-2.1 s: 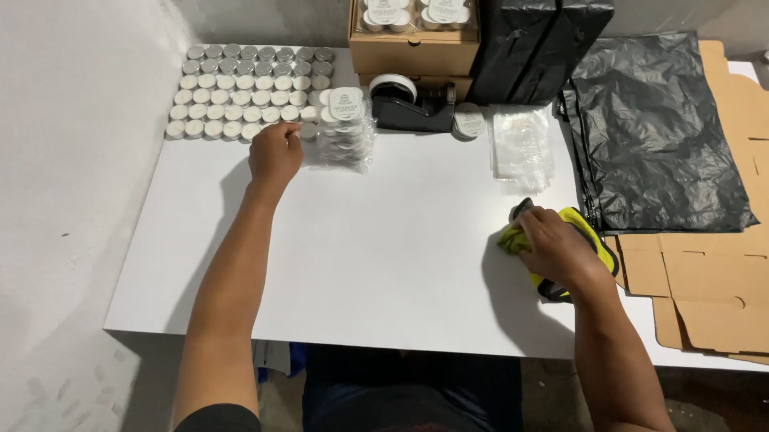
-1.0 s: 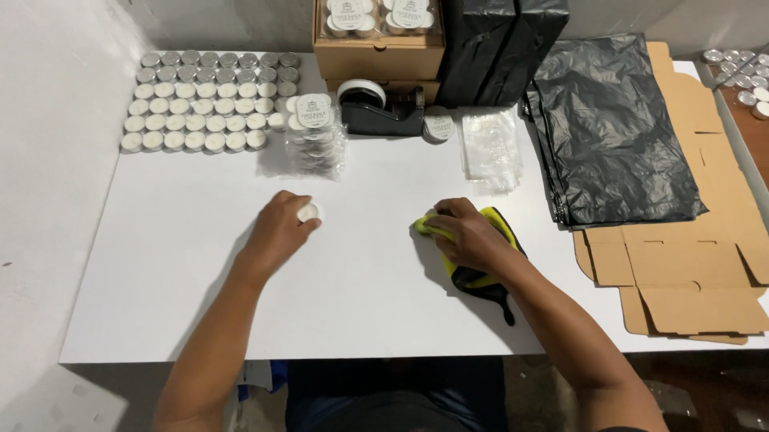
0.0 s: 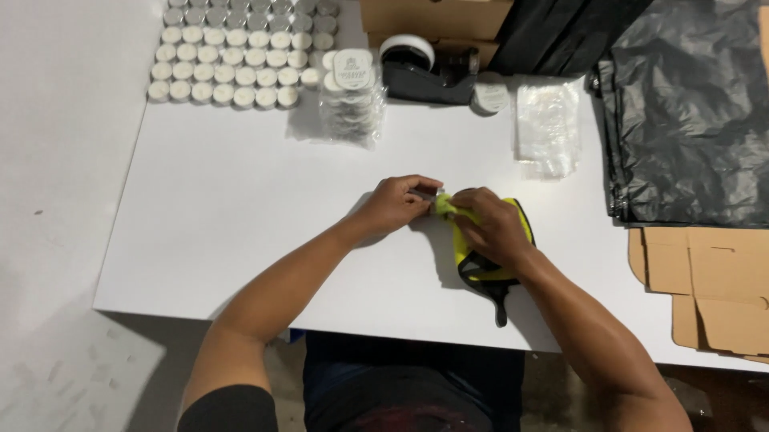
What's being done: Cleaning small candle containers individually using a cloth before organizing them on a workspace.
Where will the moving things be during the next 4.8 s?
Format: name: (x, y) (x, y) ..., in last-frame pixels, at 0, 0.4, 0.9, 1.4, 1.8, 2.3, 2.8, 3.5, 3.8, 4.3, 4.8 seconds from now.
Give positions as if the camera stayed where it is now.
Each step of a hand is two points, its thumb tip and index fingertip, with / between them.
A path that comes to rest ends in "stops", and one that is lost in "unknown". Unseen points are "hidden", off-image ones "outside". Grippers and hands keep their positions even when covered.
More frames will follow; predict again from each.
yellow and black cloth: (488, 246) (483, 244) (484, 239) (487, 234) (486, 232) (493, 243) (493, 241) (491, 241) (494, 238) (486, 236) (485, 227)
right hand: (453, 213)/(449, 201) (449, 214)/(448, 206) (452, 206)/(454, 199) (456, 199)/(457, 189) (455, 199)/(452, 189) (453, 218)/(451, 211) (454, 214)/(453, 205) (450, 217)/(450, 208) (455, 207)/(456, 200) (448, 211)/(444, 203) (462, 194)/(458, 181)

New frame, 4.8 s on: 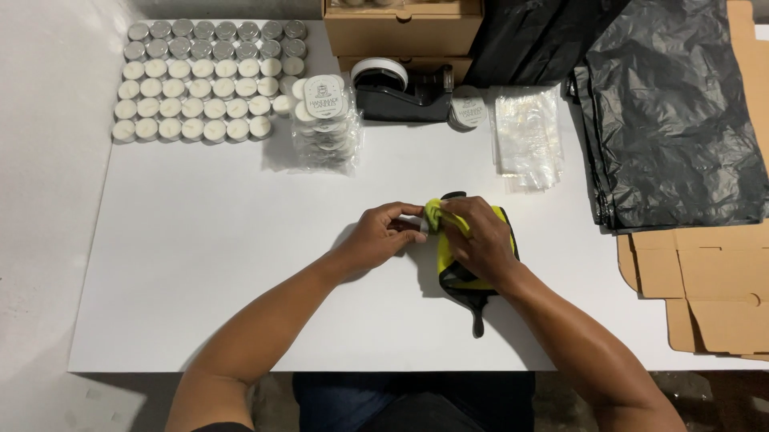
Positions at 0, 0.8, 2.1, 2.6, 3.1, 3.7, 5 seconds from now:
left hand: (422, 240)/(425, 216) (415, 225)/(421, 202) (416, 239)/(425, 210) (416, 241)/(421, 215) (417, 233)/(419, 211) (422, 243)/(424, 215) (409, 249)/(417, 221)
right hand: (448, 218)/(442, 207) (437, 235)/(429, 222) (442, 230)/(428, 219) (440, 230)/(426, 219) (437, 239)/(419, 229) (441, 231)/(425, 220) (441, 236)/(424, 230)

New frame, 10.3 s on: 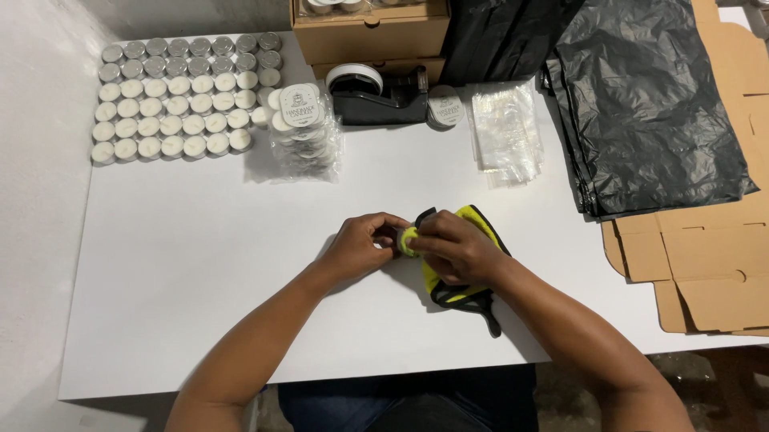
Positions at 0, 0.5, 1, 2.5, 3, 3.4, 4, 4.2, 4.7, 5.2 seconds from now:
right hand: (427, 246)/(409, 246) (430, 243)/(412, 242) (429, 239)/(412, 237) (427, 231)/(417, 228) (430, 230)/(418, 229) (429, 233)/(418, 233) (430, 227)/(421, 218) (424, 239)/(414, 232) (423, 245)/(414, 239) (421, 247)/(412, 245)

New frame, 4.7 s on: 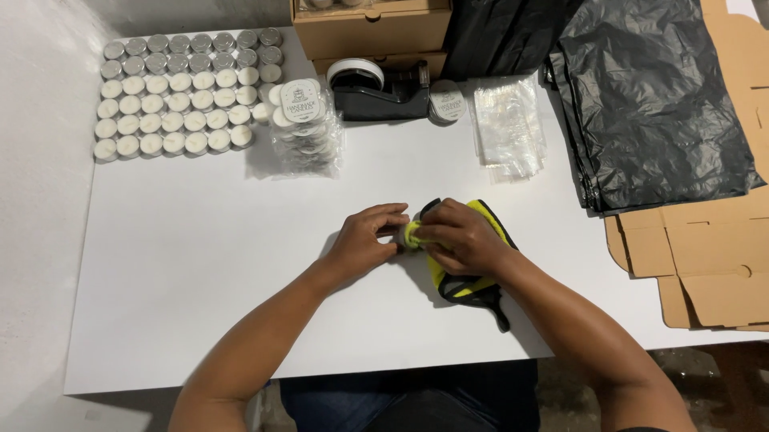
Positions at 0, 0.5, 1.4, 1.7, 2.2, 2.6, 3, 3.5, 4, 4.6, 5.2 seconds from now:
left hand: (406, 250)/(406, 222) (406, 247)/(411, 219) (394, 241)/(403, 214) (399, 242)/(409, 219) (400, 239)/(406, 214) (395, 237)/(410, 216) (405, 240)/(413, 217) (407, 242)/(409, 217) (400, 242)/(409, 222) (408, 241)/(407, 216) (394, 240)/(411, 216)
right hand: (424, 241)/(415, 235) (422, 244)/(413, 242) (425, 229)/(417, 222) (427, 222)/(420, 215) (425, 233)/(417, 226) (427, 232)/(418, 227) (422, 242)/(410, 241) (428, 231)/(420, 225) (425, 229)/(418, 222) (422, 238)/(415, 231) (426, 228)/(422, 220)

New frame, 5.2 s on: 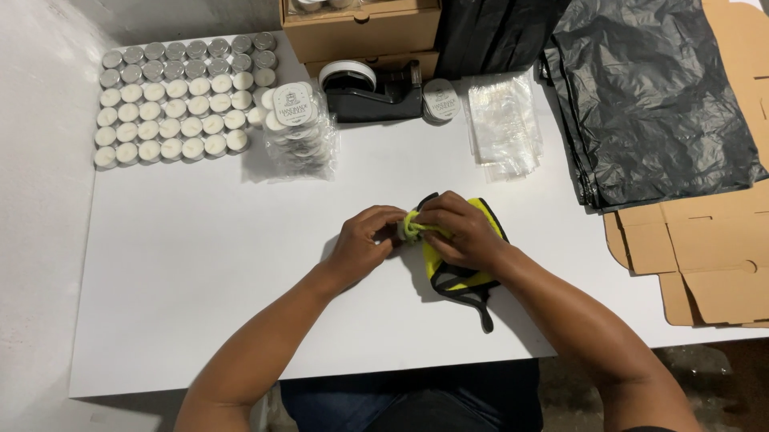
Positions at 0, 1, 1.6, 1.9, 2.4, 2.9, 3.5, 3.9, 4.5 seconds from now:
left hand: (391, 241)/(407, 216) (407, 249)/(404, 225) (394, 245)/(408, 219) (408, 246)/(404, 209) (407, 249)/(404, 225) (407, 250)/(400, 222) (405, 246)/(399, 222) (404, 248)/(405, 219) (397, 248)/(398, 216)
right hand: (422, 228)/(417, 220) (421, 230)/(415, 226) (422, 235)/(412, 231) (418, 245)/(407, 243) (422, 224)/(416, 224) (424, 231)/(416, 226) (421, 236)/(414, 233) (422, 222)/(416, 218) (422, 227)/(414, 221)

